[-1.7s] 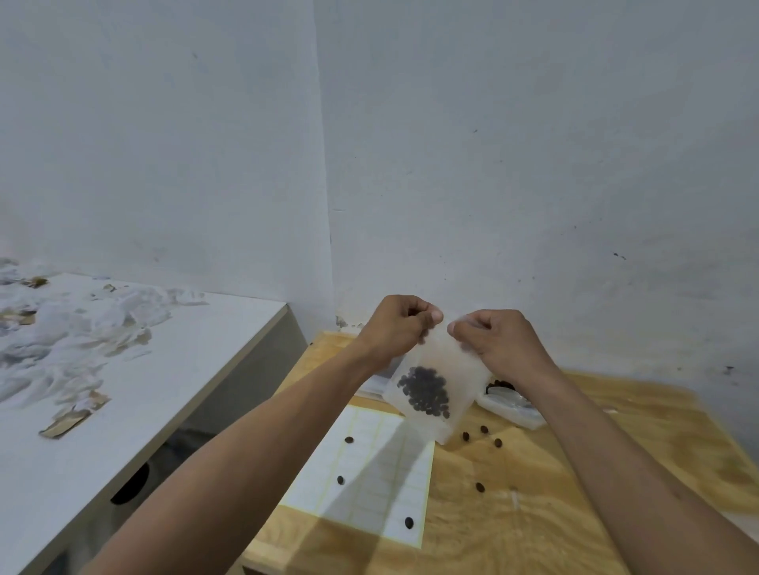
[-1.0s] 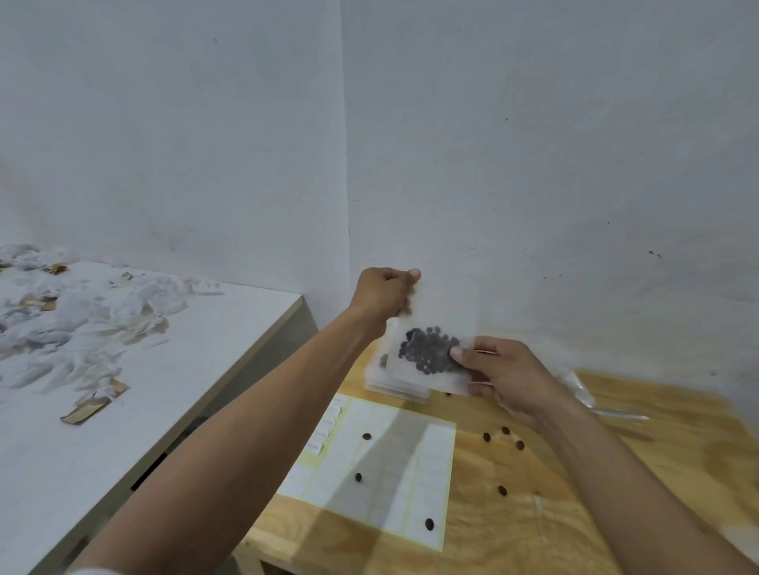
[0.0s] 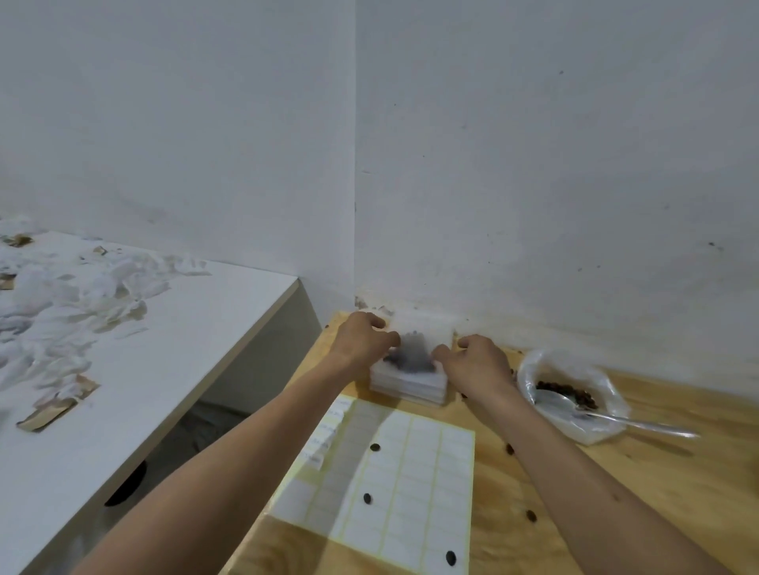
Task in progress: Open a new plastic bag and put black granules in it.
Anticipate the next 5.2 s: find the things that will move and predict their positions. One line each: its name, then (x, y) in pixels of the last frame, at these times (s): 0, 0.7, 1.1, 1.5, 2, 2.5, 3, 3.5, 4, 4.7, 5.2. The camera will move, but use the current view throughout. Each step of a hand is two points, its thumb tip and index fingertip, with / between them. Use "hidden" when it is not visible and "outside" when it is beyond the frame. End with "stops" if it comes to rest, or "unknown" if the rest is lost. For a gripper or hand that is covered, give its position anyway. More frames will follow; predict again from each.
clear zip bag: hidden outside outside outside outside (651, 346) (629, 364) (605, 373) (623, 377) (604, 376) (570, 385)
left hand: (398, 339)/(385, 330) (634, 388)/(617, 364) outside outside (707, 398)/(715, 401) (627, 335)/(592, 322) (587, 345)/(588, 354) (556, 334)/(562, 345) (597, 420)/(590, 289) (586, 404)/(564, 316) (585, 384)/(547, 330)
right hand: (440, 345)/(451, 356) (728, 412)/(742, 429) outside outside outside (615, 295)/(608, 322) (602, 330)/(599, 354) (607, 342)/(624, 359) (616, 357)/(581, 341) (602, 372)/(598, 367) (620, 347)/(614, 353)

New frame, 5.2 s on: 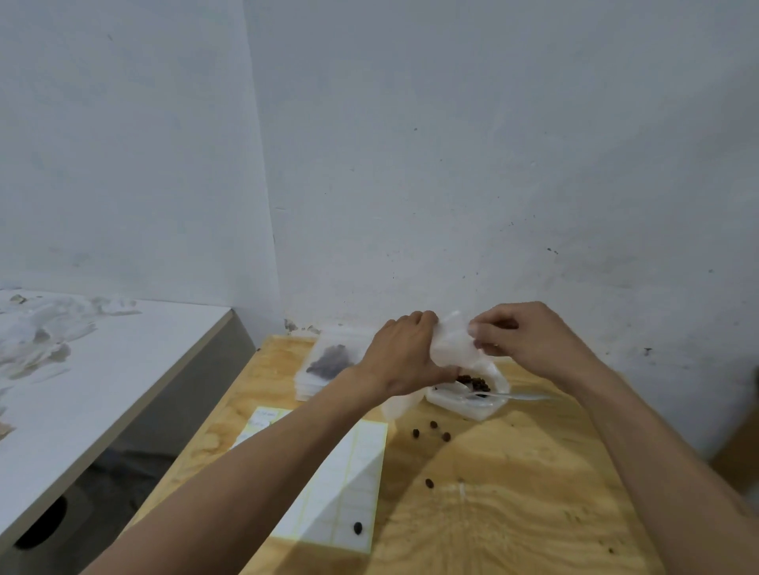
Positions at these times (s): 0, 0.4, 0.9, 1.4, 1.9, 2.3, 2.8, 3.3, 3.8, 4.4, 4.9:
clear zip bag: (433, 362) (415, 394) (417, 399) (417, 401) (415, 405) (410, 400) (402, 403) (412, 402) (444, 387) (398, 404) (405, 406)
metal spoon: (496, 395) (499, 395) (500, 377) (512, 390) (505, 384) (508, 369) (497, 327) (500, 352) (510, 387) (504, 374) (498, 331)
crumpled open plastic supply bag: (471, 390) (471, 390) (471, 390) (471, 390) (476, 379) (467, 373) (470, 378) (470, 378) (483, 376) (458, 373) (477, 380)
left hand: (460, 365)/(433, 326) (467, 365)/(439, 352) (466, 372)/(444, 373) (466, 370)/(443, 375) (471, 378)/(441, 377) (464, 372)/(424, 380) (454, 383)/(416, 368) (461, 375)/(440, 368) (492, 350)/(455, 354) (451, 380)/(419, 383) (458, 387)/(417, 376)
right hand: (477, 330)/(474, 336) (527, 378)/(535, 417) (522, 377)/(519, 381) (533, 364)/(528, 395) (532, 375)/(515, 395) (537, 371)/(516, 378) (530, 314)/(512, 334) (519, 344)/(521, 373) (533, 380)/(520, 408) (534, 373)/(512, 385) (530, 312)/(512, 335)

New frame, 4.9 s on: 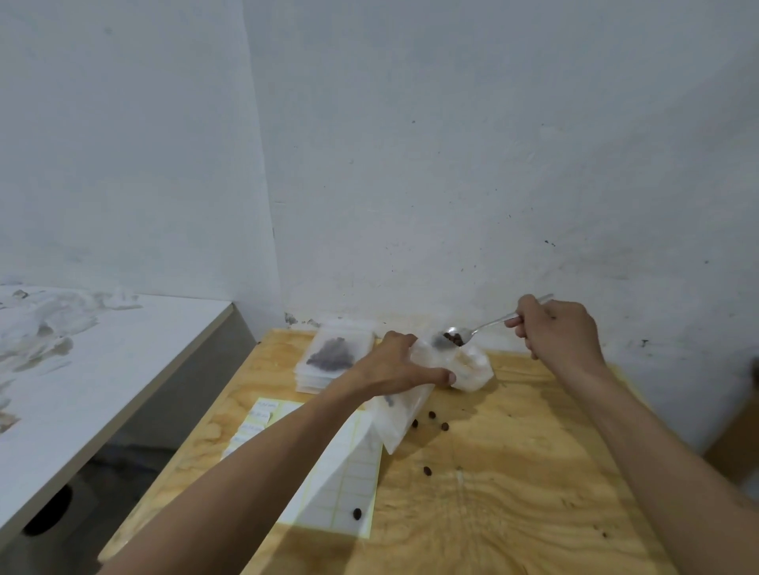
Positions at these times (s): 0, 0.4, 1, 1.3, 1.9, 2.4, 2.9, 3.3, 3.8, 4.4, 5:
clear zip bag: (403, 396) (419, 397) (443, 388) (440, 384) (443, 372) (414, 378) (416, 389) (434, 375) (418, 366) (428, 355) (395, 380)
metal spoon: (495, 321) (507, 341) (506, 376) (505, 364) (507, 387) (512, 351) (486, 311) (498, 338) (481, 358) (484, 382) (503, 333)
crumpled open plastic supply bag: (465, 366) (465, 366) (465, 366) (465, 366) (478, 364) (463, 357) (463, 357) (463, 357) (463, 357) (461, 359) (438, 360)
left hand: (455, 377)/(415, 366) (459, 360)/(442, 356) (494, 350)/(459, 354) (476, 344)/(439, 351) (477, 336)/(451, 345) (451, 344)/(436, 349) (464, 360)/(437, 344) (471, 335)/(443, 337) (452, 327)/(427, 343) (468, 321)/(452, 329) (438, 350)/(430, 354)
right hand: (526, 303)/(508, 326) (533, 329)/(530, 359) (530, 368)/(528, 399) (535, 358)/(537, 395) (535, 383)/(513, 402) (547, 350)/(523, 362) (518, 286)/(506, 316) (524, 329)/(524, 366) (507, 347)/(510, 381) (509, 378)/(489, 395) (539, 329)/(514, 343)

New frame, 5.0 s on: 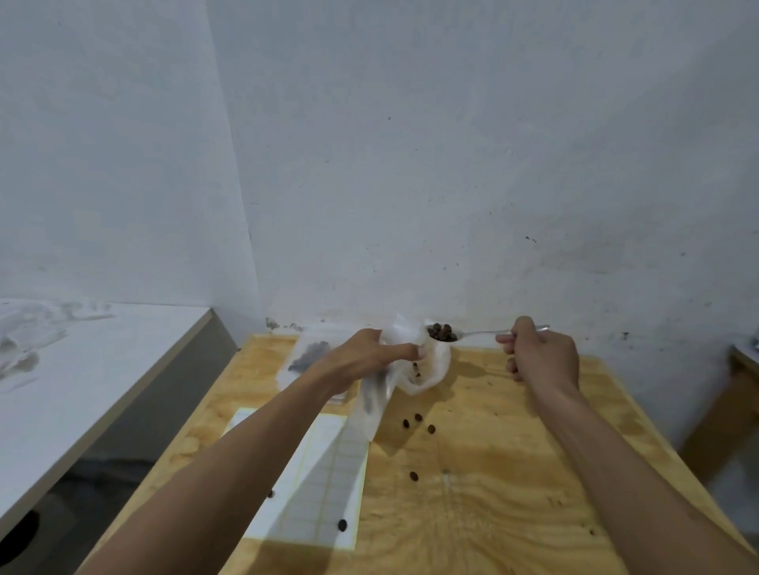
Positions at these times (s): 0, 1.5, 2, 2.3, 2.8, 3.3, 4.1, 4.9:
clear zip bag: (378, 384) (400, 348) (363, 356) (402, 340) (369, 360) (398, 362) (375, 392) (382, 388)
metal spoon: (486, 332) (452, 376) (449, 363) (445, 377) (461, 368) (506, 332) (452, 309) (457, 357)
crumpled open plastic supply bag: (422, 362) (424, 364) (409, 360) (422, 360) (412, 356) (434, 383) stops
left hand: (421, 352)/(413, 356) (425, 323)/(418, 338) (397, 329)/(389, 336) (434, 312)/(422, 319) (404, 327)/(388, 338) (420, 323)/(415, 339) (425, 355)/(404, 346) (425, 352)/(401, 359)
right hand: (522, 327)/(498, 342) (474, 366)/(454, 386) (473, 359)/(460, 384) (466, 366)/(452, 393) (498, 361)/(474, 375) (547, 333)/(520, 345) (488, 289)/(471, 320) (479, 333)/(486, 364)

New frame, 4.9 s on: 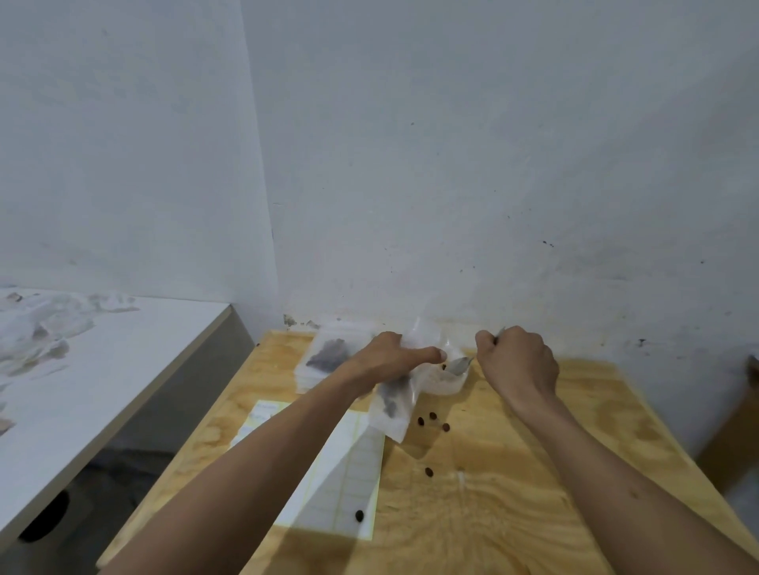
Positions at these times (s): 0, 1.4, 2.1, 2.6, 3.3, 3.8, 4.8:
clear zip bag: (398, 385) (392, 391) (408, 377) (431, 370) (432, 367) (420, 348) (386, 376)
metal spoon: (473, 357) (495, 365) (490, 297) (532, 386) (532, 421) (528, 420) (521, 420)
left hand: (441, 352)/(417, 357) (440, 364)/(411, 369) (461, 347)/(432, 341) (480, 331)/(443, 336) (480, 320)/(441, 327) (406, 292)/(404, 310) (390, 311)/(396, 318)
right hand: (496, 334)/(502, 364) (536, 350)/(510, 371) (521, 282)/(512, 311) (548, 409)/(535, 388) (524, 411)/(516, 387) (427, 379)/(427, 377) (404, 315)/(432, 326)

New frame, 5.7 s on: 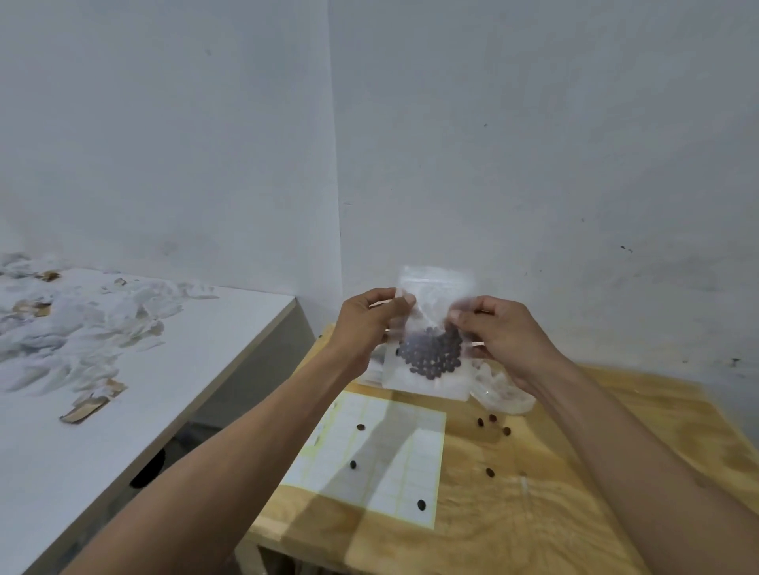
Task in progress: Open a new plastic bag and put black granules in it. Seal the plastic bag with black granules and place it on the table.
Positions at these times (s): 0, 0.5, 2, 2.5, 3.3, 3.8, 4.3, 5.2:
clear zip bag: (431, 334) (327, 321) (325, 342) (391, 343) (407, 344) (420, 351) (475, 344) (684, 422)
small white sticker label: hidden hidden (353, 349) (390, 309) (412, 310) (419, 316) (478, 307) (678, 398)
left hand: (412, 298)/(409, 300) (302, 300)/(301, 300) (306, 306)/(310, 310) (372, 303)/(376, 309) (400, 309)/(399, 312) (412, 317)/(413, 322) (459, 334)/(442, 318) (680, 434)/(653, 429)
right hand: (453, 316)/(449, 315) (378, 381)/(384, 397) (363, 348)/(367, 345) (401, 306)/(408, 302) (424, 302)/(458, 294) (423, 312)/(428, 316) (493, 346)/(497, 337) (718, 425)/(721, 417)

